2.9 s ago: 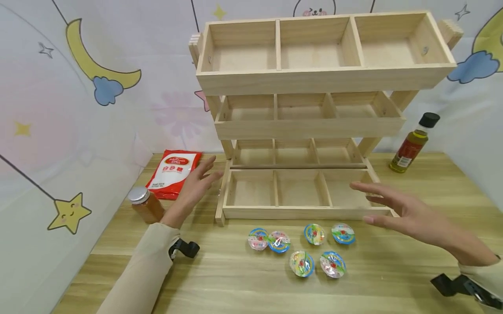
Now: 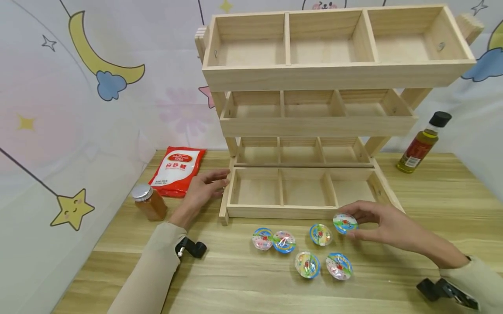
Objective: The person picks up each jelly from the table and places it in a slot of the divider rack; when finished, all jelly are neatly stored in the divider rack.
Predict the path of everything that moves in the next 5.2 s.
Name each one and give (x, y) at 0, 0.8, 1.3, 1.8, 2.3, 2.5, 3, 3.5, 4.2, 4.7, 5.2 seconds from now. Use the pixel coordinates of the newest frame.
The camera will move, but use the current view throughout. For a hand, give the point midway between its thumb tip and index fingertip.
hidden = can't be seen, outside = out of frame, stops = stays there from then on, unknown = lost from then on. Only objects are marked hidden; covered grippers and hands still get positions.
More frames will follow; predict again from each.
jelly cup with blue-green lid: (345, 223) (321, 197) (302, 188) (285, 178) (271, 175) (265, 175) (256, 173) (246, 175) (244, 177) stops
right hand: (337, 222) (314, 198) (296, 188) (279, 179) (265, 175) (261, 176) (251, 173) (241, 174) (239, 177) stops

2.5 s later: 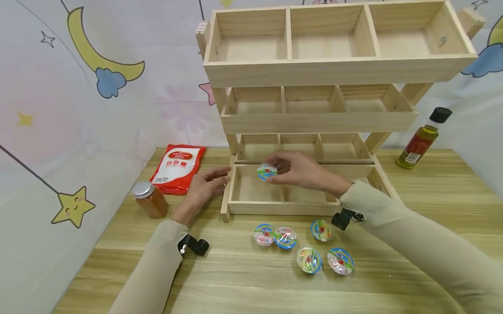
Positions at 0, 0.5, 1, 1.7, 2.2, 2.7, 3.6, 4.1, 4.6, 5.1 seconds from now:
jelly cup with blue-green lid: (266, 172) (257, 170) (247, 172) (245, 174) (244, 174) (244, 176) stops
right hand: (262, 172) (252, 170) (242, 171) (240, 174) (240, 174) (240, 176) (243, 176) (255, 176) (280, 185) (305, 199)

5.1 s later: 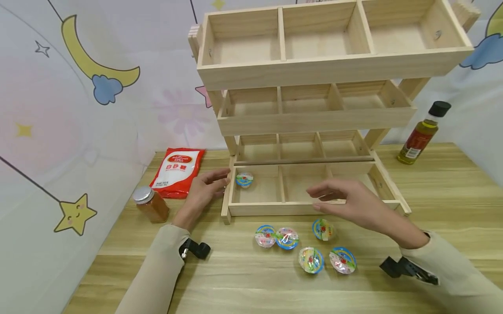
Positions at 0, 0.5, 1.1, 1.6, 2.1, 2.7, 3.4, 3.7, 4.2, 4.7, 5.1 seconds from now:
yellow jelly cup: (323, 230) (323, 230) (323, 230) (323, 230) (323, 230) (320, 228) (297, 208) (286, 198) (265, 189) (252, 188) (247, 188)
right hand: (305, 199) (315, 213) (315, 222) (318, 226) (316, 230) (311, 227) (291, 207) (280, 198) (260, 190) (247, 187) (241, 187)

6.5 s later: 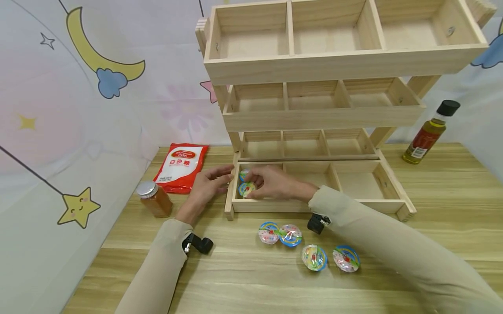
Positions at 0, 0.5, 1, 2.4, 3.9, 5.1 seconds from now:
right hand: (242, 189) (242, 191) (242, 192) (281, 194) (332, 237) (337, 255)

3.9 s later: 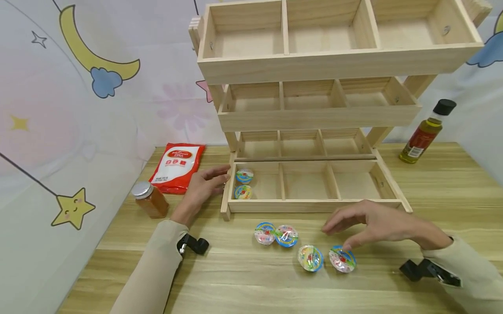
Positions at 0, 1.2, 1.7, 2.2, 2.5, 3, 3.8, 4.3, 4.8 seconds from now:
pink jelly cup: (343, 259) (341, 258) (338, 256) (333, 248) (331, 241) (325, 216) (304, 184) (298, 170) (295, 167)
right hand: (328, 238) (334, 255) (330, 255) (325, 247) (323, 240) (317, 215) (299, 185) (293, 173) (290, 169)

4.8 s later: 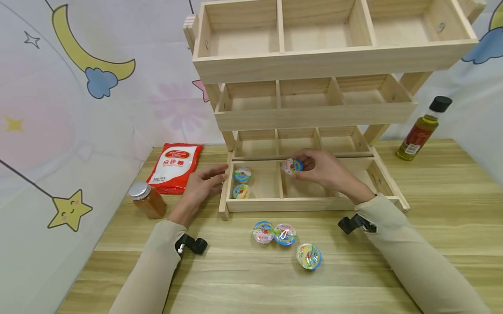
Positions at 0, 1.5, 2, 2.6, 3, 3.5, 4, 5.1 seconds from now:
right hand: (288, 168) (286, 171) (286, 172) (288, 172) (292, 170) (296, 188) (300, 213) (302, 252)

